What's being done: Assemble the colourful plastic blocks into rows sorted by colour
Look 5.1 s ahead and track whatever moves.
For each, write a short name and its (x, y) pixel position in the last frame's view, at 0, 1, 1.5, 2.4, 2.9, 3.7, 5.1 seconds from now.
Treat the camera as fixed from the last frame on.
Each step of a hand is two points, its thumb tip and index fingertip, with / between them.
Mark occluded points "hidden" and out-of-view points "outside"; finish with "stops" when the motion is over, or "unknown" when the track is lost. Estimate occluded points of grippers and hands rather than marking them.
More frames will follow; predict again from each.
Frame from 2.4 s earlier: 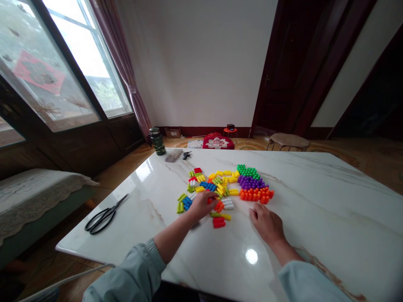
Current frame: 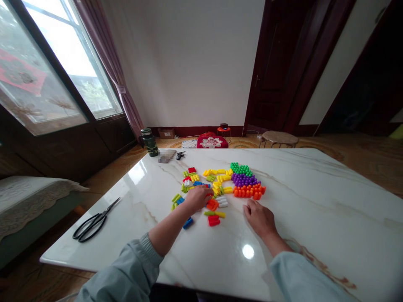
orange plastic block: hidden (219, 195) (219, 203) (232, 207) (271, 196) (268, 192) (266, 194)
left hand: (210, 199)/(214, 197) (217, 202)/(219, 190) (215, 199)/(218, 191) (229, 210)/(227, 205) (234, 217)/(236, 209) (234, 215)/(236, 213) (239, 217)/(233, 223)
right hand: (247, 205)/(248, 207) (248, 205)/(249, 208) (247, 206)/(249, 207) (238, 211)/(238, 210) (272, 200)/(273, 198) (271, 195)/(266, 188) (238, 216)/(238, 213)

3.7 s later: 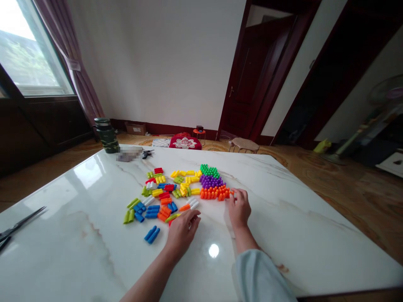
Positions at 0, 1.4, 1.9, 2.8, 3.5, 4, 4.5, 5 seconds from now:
orange plastic block: hidden (199, 216) (202, 212) (203, 213) (224, 197) (227, 194) (224, 195) (224, 195)
left hand: (198, 218)/(200, 215) (202, 220)/(196, 226) (196, 216)/(201, 215) (197, 217)/(199, 223) (196, 216)/(200, 217) (196, 217)/(200, 218) (197, 217)/(201, 219) (188, 214)/(196, 209)
right hand: (233, 195)/(230, 189) (201, 219)/(201, 215) (205, 207)/(207, 210) (205, 209)/(204, 215) (227, 196)/(226, 194) (225, 196)/(225, 197) (221, 202)/(220, 201) (200, 212)/(197, 209)

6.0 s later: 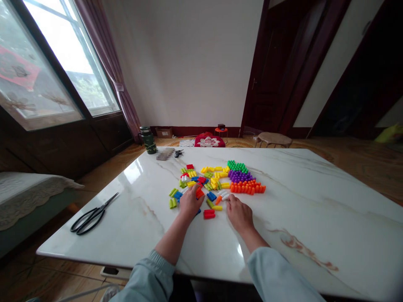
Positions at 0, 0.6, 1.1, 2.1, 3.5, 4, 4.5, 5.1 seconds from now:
orange plastic block: (199, 194) (214, 199) (221, 206) (262, 199) (260, 190) stops
left hand: (202, 196)/(200, 188) (208, 201)/(215, 194) (216, 202)/(219, 203) (215, 200)/(217, 203) (213, 199)/(215, 199) (194, 190)/(198, 184) (199, 197)/(205, 186) (206, 194)/(210, 188)
right hand: (229, 203)/(229, 202) (222, 205)/(223, 189) (219, 207)/(219, 201) (260, 200)/(260, 188) (236, 201)/(236, 197) (228, 207)/(225, 200) stops

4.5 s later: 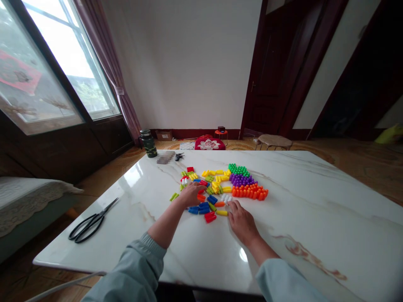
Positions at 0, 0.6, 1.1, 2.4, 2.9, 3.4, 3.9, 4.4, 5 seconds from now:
orange plastic block: (201, 198) (208, 194) (223, 203) (250, 199) stops
small orange plastic block: (220, 204) (220, 204) hidden (219, 209) (217, 209) (227, 208) (237, 208) (258, 201) (257, 201)
left hand: (200, 201)/(207, 190) (208, 198)/(212, 192) (223, 205)/(224, 203) (223, 208)/(225, 209) (218, 215)/(224, 202) (221, 214)/(223, 195) (219, 218)/(223, 195) stops
right hand: (231, 212)/(227, 205) (230, 211)/(227, 205) (229, 209)/(227, 197) (247, 197)/(247, 198) (245, 196)/(247, 198) (219, 210)/(216, 202) (239, 206)/(238, 205) (256, 202)/(259, 199) (254, 200)/(253, 202)

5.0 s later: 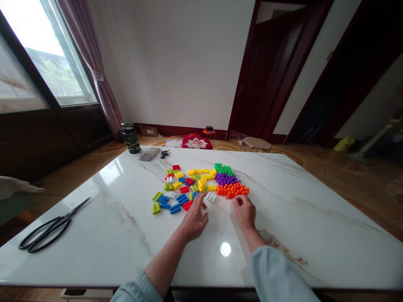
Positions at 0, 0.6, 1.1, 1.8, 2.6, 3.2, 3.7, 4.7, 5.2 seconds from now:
yellow plastic block: hidden (213, 172) (213, 172) (213, 172) (213, 172) (213, 172) (214, 173) (209, 167) (213, 194)
left hand: (205, 216)/(209, 194) (207, 218)/(218, 205) (186, 190)/(192, 186) (184, 193)/(188, 193) (193, 211)/(194, 204) (197, 184)/(195, 180) (214, 183)/(216, 169) (210, 168)/(212, 167) (210, 194)/(211, 193)
right hand: (236, 198)/(236, 200) (218, 205)/(216, 205) (217, 204)/(216, 204) (218, 204)/(216, 204) (218, 204)/(217, 205) (218, 204)/(217, 205) (219, 206)/(217, 207) (218, 205)/(217, 206) (215, 204)/(215, 198)

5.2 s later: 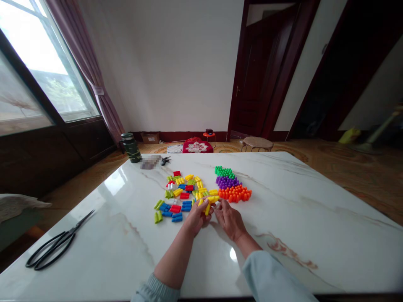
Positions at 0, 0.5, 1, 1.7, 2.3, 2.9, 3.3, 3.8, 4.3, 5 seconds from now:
yellow plastic block: (213, 199) (222, 204) (252, 211) (242, 212) (234, 208) (224, 210) (229, 205) (226, 207) (224, 203) (225, 198)
left hand: (209, 199)/(212, 198) (219, 207)/(220, 205) (216, 202)/(217, 201) (216, 202)/(217, 200) (216, 202)/(217, 201) (216, 202)/(218, 200) (217, 201)/(217, 201) (220, 207)/(221, 205) stops
right hand: (216, 209)/(216, 203) (222, 208)/(222, 203) (253, 206)/(253, 205) (245, 216)/(243, 210) (246, 213)/(244, 207) (231, 212)/(227, 209) (225, 208)/(229, 203) (227, 211)/(228, 203) (223, 212)/(221, 214) (223, 214)/(218, 204)

